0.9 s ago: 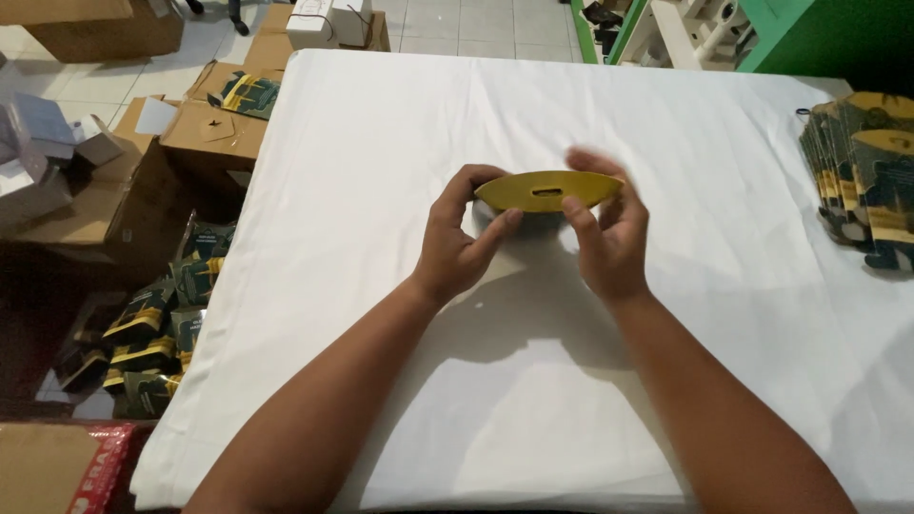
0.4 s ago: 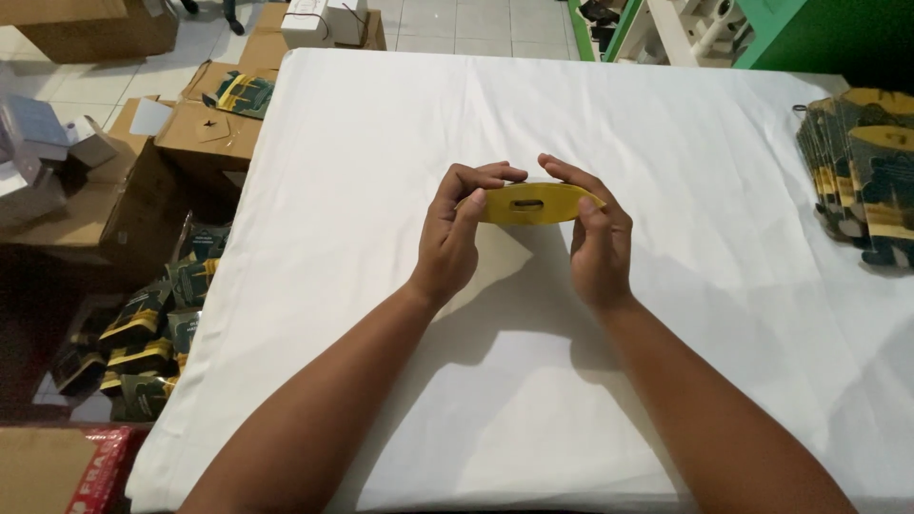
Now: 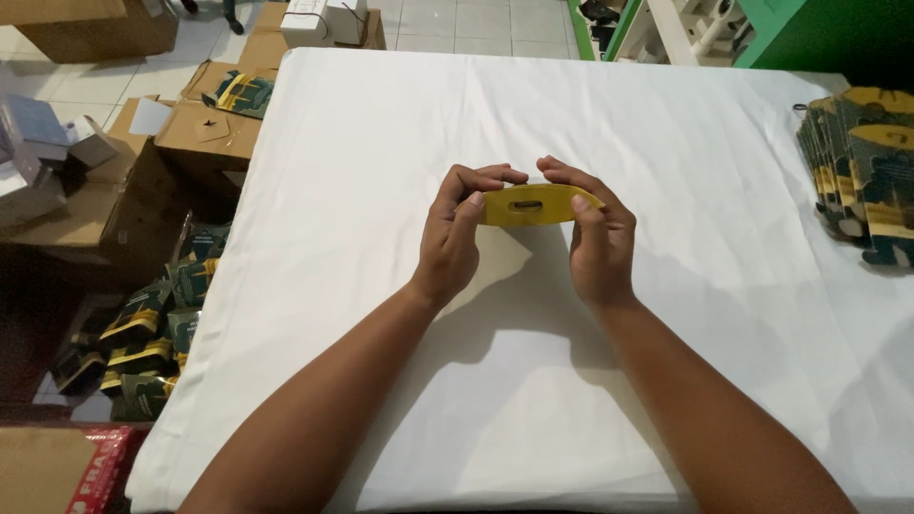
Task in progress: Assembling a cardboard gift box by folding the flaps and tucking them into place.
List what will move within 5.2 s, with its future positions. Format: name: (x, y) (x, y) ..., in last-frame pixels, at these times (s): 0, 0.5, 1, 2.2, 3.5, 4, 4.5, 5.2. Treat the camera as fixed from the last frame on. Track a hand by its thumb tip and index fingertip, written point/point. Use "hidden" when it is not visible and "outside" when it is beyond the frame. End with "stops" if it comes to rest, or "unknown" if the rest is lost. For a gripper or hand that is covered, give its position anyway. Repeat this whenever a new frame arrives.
green and yellow pillow gift box: (531, 206) (531, 220) (538, 211) (553, 209) (532, 161) (522, 195) (517, 194) (510, 200)
left hand: (478, 191)/(501, 194) (523, 204)/(509, 205) (527, 236)/(517, 199) (519, 233)/(520, 196) (532, 212)/(487, 145) (520, 216)/(518, 207) (494, 181)/(512, 188) (491, 241)/(464, 175)
right hand: (582, 194)/(547, 175) (545, 200)/(544, 204) (561, 195)/(590, 144) (599, 214)/(612, 201) (544, 203)/(572, 175) (521, 237)/(542, 168) (551, 198)/(541, 173) (537, 207)/(544, 192)

